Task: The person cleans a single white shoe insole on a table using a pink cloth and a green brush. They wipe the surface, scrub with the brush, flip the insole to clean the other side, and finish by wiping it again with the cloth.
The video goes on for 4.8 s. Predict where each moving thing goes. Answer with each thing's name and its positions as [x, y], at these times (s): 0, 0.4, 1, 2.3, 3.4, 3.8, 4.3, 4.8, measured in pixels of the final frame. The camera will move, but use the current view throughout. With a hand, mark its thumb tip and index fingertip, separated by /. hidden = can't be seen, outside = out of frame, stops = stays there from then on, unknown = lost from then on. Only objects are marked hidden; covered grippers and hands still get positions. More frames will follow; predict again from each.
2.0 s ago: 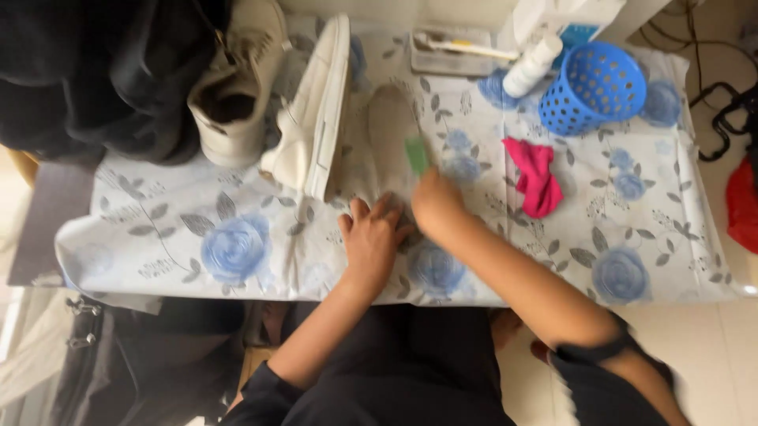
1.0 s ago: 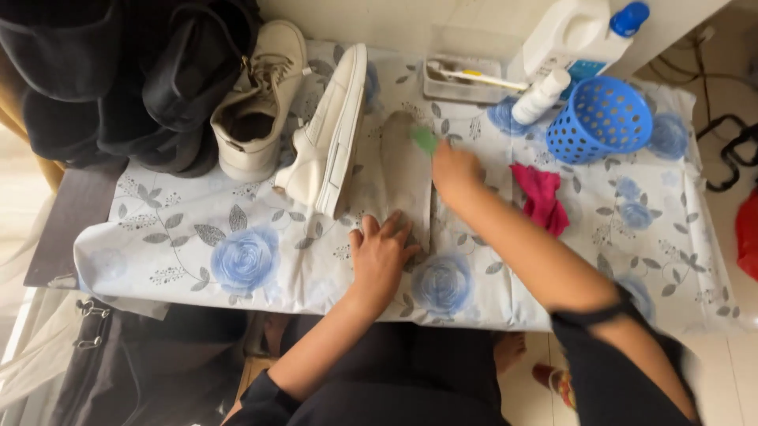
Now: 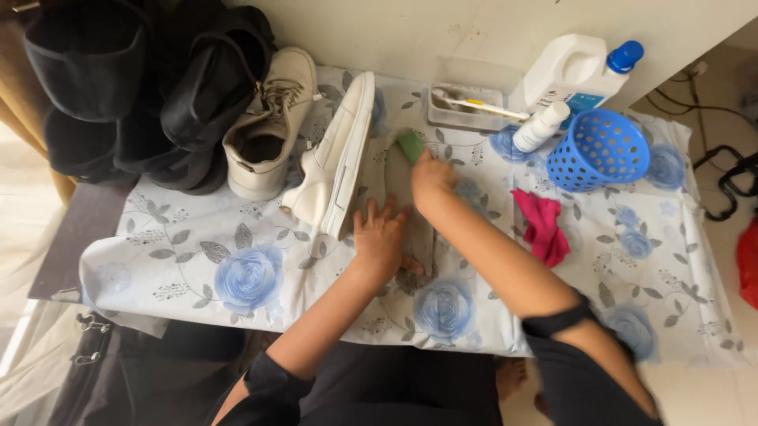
grey-white shoe insole: [410, 206] [409, 224] [411, 216] [412, 217] [405, 206] [401, 211] [398, 218] [399, 211]
green brush: [413, 151] [400, 159] [404, 157] [505, 230] [462, 216] stops
pink cloth: [541, 227] [541, 227] [541, 227] [541, 227] [402, 133] [413, 221] [395, 139] [388, 202]
left hand: [419, 275]/[408, 210] [411, 268]/[406, 213] [418, 275]/[407, 216] [411, 158]/[421, 140] [400, 289]/[408, 289] [375, 298]/[386, 298] [378, 300]/[391, 287] [376, 299]/[390, 285]
right hand: [430, 167]/[428, 165] [414, 177]/[416, 177] [423, 167]/[421, 168] [486, 225]/[497, 217] [421, 146]/[415, 125] [435, 196]/[433, 165] [395, 155]/[389, 129] [400, 217]/[393, 214]

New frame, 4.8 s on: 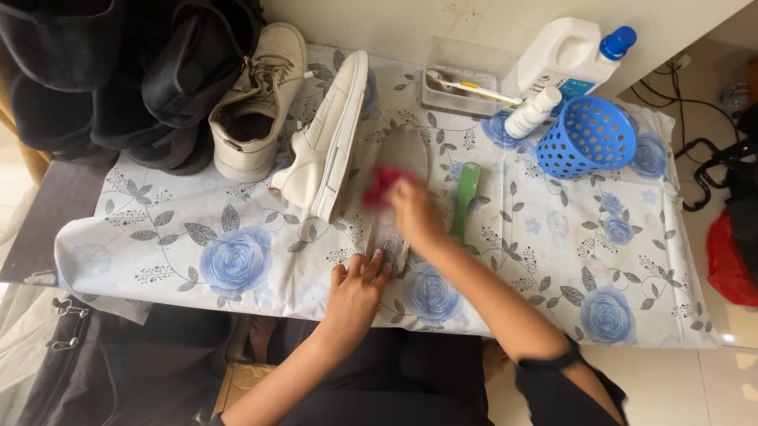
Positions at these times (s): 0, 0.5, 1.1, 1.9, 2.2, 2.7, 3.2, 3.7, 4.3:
grey-white shoe insole: [398, 196] [400, 189] [395, 209] [401, 199] [401, 208] [432, 163] [398, 242] [395, 230] [395, 219]
pink cloth: [386, 188] [383, 223] [396, 182] [423, 123] [489, 185] [496, 208] [539, 203] [411, 197] [391, 195]
left hand: [372, 284]/[387, 271] [376, 281]/[388, 268] [378, 283]/[389, 273] [399, 277]/[395, 261] [412, 148]/[431, 142] [408, 80]/[400, 87] [329, 264]/[326, 273] [385, 283]/[371, 257] [389, 280]/[371, 256]
right hand: [398, 203]/[391, 201] [391, 236]/[387, 238] [403, 202]/[394, 197] [424, 116]/[421, 102] [504, 185]/[501, 157] [507, 212]/[505, 189] [536, 211]/[556, 191] [415, 231]/[403, 208] [401, 209]/[396, 211]

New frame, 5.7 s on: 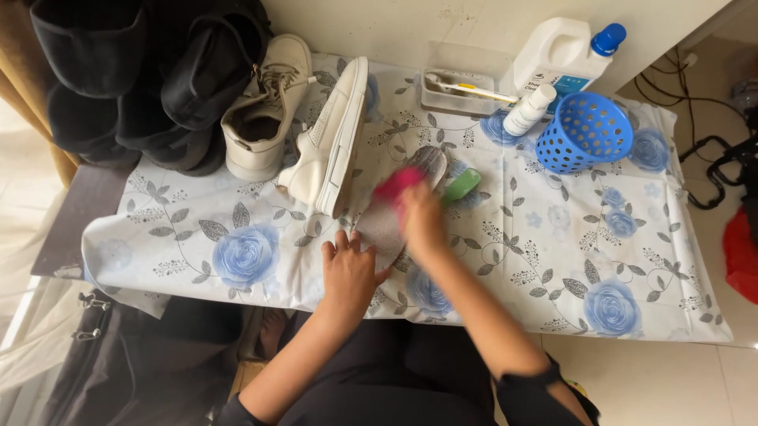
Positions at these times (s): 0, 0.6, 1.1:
grey-white shoe insole: [391, 213] [398, 208] [397, 189]
green brush: [456, 189] [456, 189] [464, 208]
pink cloth: [399, 185] [435, 136] [541, 203]
left hand: [389, 272]/[371, 256] [390, 271]/[371, 257] [367, 215]/[370, 212]
right hand: [410, 191]/[401, 203] [443, 142]/[441, 137] [451, 185]/[451, 176]

